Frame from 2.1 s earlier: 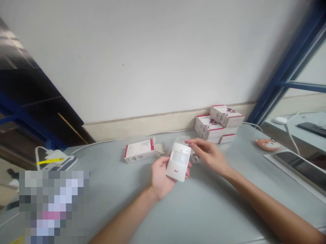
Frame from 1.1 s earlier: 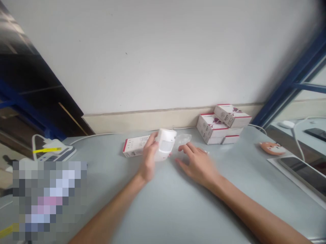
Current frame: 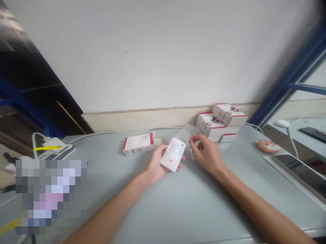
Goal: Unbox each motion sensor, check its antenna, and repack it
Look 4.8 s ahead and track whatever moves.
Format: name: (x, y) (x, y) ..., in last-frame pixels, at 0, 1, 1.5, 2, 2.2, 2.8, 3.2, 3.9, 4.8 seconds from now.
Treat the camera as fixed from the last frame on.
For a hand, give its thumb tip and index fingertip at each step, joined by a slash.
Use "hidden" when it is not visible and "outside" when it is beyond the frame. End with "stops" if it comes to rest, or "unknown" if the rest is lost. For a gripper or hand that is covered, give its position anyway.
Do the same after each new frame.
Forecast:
white motion sensor: (173, 155) (175, 157) (180, 157) (172, 150) (171, 149) (170, 148) (178, 150) stops
clear plastic bag: (187, 134) (187, 134) (188, 135) (185, 132) (179, 132) (173, 128) (176, 130) (178, 141) (178, 146)
left hand: (170, 146)/(181, 148) (174, 147)/(175, 144) (180, 153)/(180, 151) (169, 146)/(171, 140) (168, 146)/(170, 141) (167, 141)/(165, 141) (172, 148)/(175, 146) (179, 155)/(182, 146) (182, 159)/(176, 139)
right hand: (190, 142)/(191, 143) (187, 145)/(188, 139) (189, 145)/(187, 146) (183, 153)/(176, 145) (182, 153)/(175, 144) (184, 145)/(183, 144) (184, 147)/(181, 146) (182, 157)/(183, 148) (181, 160)/(179, 153)

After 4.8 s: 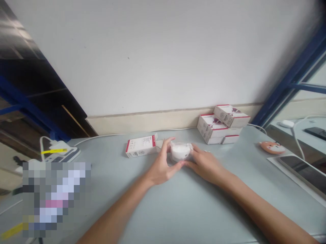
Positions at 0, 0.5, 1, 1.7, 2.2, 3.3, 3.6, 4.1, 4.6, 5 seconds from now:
white motion sensor: (180, 151) (177, 151) (168, 143) (170, 144) (169, 145) (179, 146) (183, 151) (181, 160) stops
clear plastic bag: (180, 148) (178, 149) (175, 147) (178, 150) (178, 148) (183, 146) (184, 149) (182, 158) stops
left hand: (184, 161)/(178, 141) (182, 151)/(177, 144) (163, 136)/(166, 135) (167, 139)/(168, 136) (169, 140)/(166, 137) (174, 144)/(160, 134) (191, 167)/(180, 145) (191, 169)/(189, 148) (186, 167)/(188, 154) (191, 170)/(184, 151)
right hand: (183, 161)/(182, 155) (182, 169)/(184, 158) (182, 156)/(182, 158) (180, 162)/(188, 171) (188, 147)/(186, 141) (196, 142)/(201, 147) (198, 145)/(203, 149) (188, 149)/(190, 152) (184, 155)/(182, 151) (185, 154)/(188, 160)

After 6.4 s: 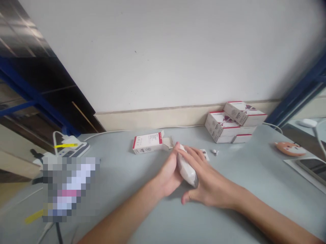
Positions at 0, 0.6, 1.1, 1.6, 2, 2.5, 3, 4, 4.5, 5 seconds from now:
white motion sensor: (186, 168) (200, 147) (200, 149) (201, 152) (196, 155) (192, 153) hidden hidden hidden hidden
clear plastic bag: (187, 169) (203, 149) (206, 151) (205, 154) (202, 156) (197, 153) hidden hidden hidden hidden
red and white sensor box: (148, 142) (148, 142) (161, 149) (165, 150) (165, 153) (169, 153) (170, 152) (185, 153) (184, 157) (184, 162)
left hand: (179, 140)/(195, 151) (175, 147)/(172, 132) (183, 161)/(182, 141) (187, 164)/(183, 137) (192, 166)/(186, 139) (195, 164)/(188, 142) (193, 162)/(189, 145) (198, 155)/(180, 150) (200, 162)/(188, 142) (181, 151)/(187, 146)
right hand: (181, 199)/(177, 150) (206, 145)/(198, 137) (206, 152)/(197, 139) (204, 158)/(196, 142) (199, 159)/(196, 148) (205, 151)/(207, 146) (193, 161)/(183, 153) (198, 156)/(194, 148) (195, 155)/(191, 151) (198, 157)/(192, 152)

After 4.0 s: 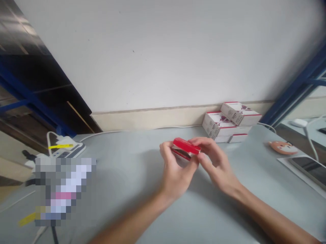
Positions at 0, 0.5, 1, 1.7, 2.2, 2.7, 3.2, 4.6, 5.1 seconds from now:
red and white sensor box: (185, 152) (186, 156) (185, 161) (177, 152) (191, 161) (196, 161) (198, 171) (177, 157) (177, 157)
left hand: (196, 154)/(179, 150) (198, 161)/(187, 141) (180, 151)/(186, 146) (178, 147)/(173, 138) (198, 167)/(193, 151) (198, 163)/(197, 152) (204, 175)/(198, 157) (181, 152)/(170, 142) (185, 154)/(170, 142)
right hand: (197, 155)/(193, 147) (194, 154)/(190, 150) (197, 157)/(191, 152) (186, 161)/(189, 137) (203, 154)/(201, 151) (198, 162)/(193, 150) (214, 147)/(211, 157) (177, 141)/(168, 144) (183, 142)/(171, 145)

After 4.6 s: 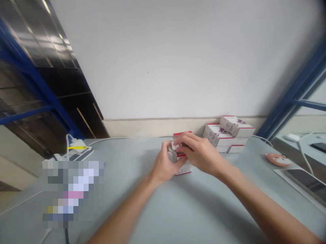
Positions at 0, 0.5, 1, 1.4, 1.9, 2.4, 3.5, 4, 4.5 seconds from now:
white mounting bracket: (176, 146) (178, 149) (181, 146) (181, 146) hidden hidden (181, 145) (186, 148) hidden
left hand: (185, 156)/(175, 147) (188, 158)/(175, 147) (186, 157)/(180, 144) (185, 155)/(179, 141) (185, 155)/(187, 147) (185, 156)/(189, 147) (184, 156)/(176, 138) (181, 152)/(182, 139) (182, 155)/(177, 141)
right hand: (182, 145)/(175, 147) (187, 147)/(176, 148) (193, 142)/(185, 144) (214, 160)/(212, 157) (194, 147)/(188, 140) (194, 142)/(183, 140) (195, 142)/(196, 141) (195, 148)/(195, 134) (194, 151)/(196, 151)

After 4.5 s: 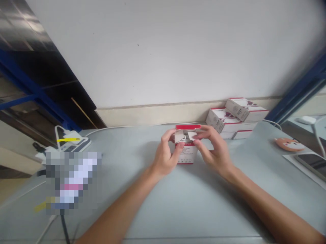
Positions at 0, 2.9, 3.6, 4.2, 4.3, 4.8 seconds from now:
red and white sensor box: (186, 147) hidden (159, 127) (162, 129) stops
red and white sensor box: (222, 119) (222, 119) (221, 119) (191, 132) (193, 135) (197, 143)

